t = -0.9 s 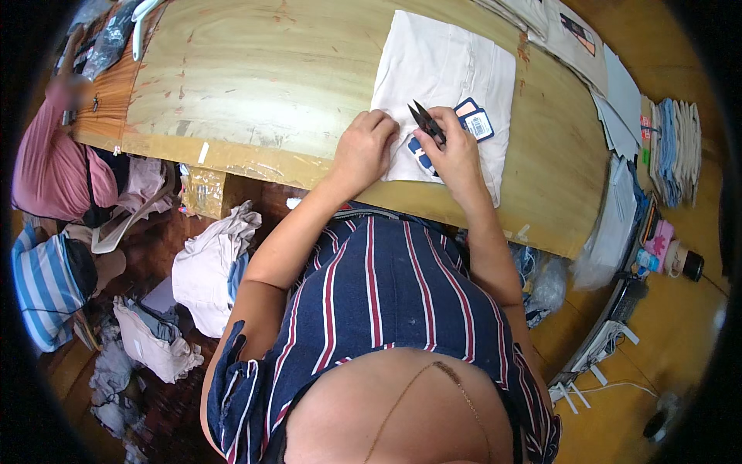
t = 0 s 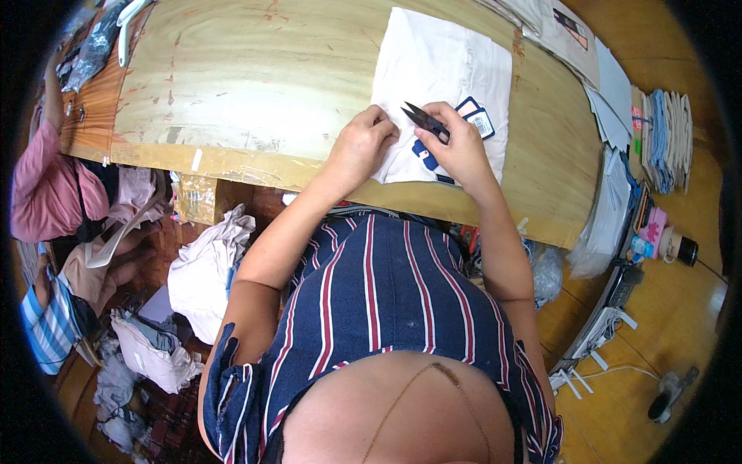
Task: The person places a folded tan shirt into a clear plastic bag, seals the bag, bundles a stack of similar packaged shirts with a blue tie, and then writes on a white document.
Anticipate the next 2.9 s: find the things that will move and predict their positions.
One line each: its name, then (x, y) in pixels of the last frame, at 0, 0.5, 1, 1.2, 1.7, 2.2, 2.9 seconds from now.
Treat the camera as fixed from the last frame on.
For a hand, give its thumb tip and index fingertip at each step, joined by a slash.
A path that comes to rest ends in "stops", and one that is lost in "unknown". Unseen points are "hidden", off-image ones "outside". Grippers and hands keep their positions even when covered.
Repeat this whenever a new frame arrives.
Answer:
black thread snips: (425, 122) (422, 135) (420, 135) (421, 135) (424, 137) (440, 121) (569, 80)
left hand: (390, 139)/(391, 131) (388, 132)/(387, 126) (389, 132)/(388, 124) (388, 133)/(388, 125) (382, 133)/(382, 126) (398, 153)/(390, 138) (448, 135)/(447, 115)
right hand: (420, 132)/(427, 115) (426, 149)/(423, 133) (427, 147)/(421, 130) (425, 147)/(419, 130) (426, 145)/(420, 129) (427, 127)/(432, 112) (508, 131)/(516, 114)

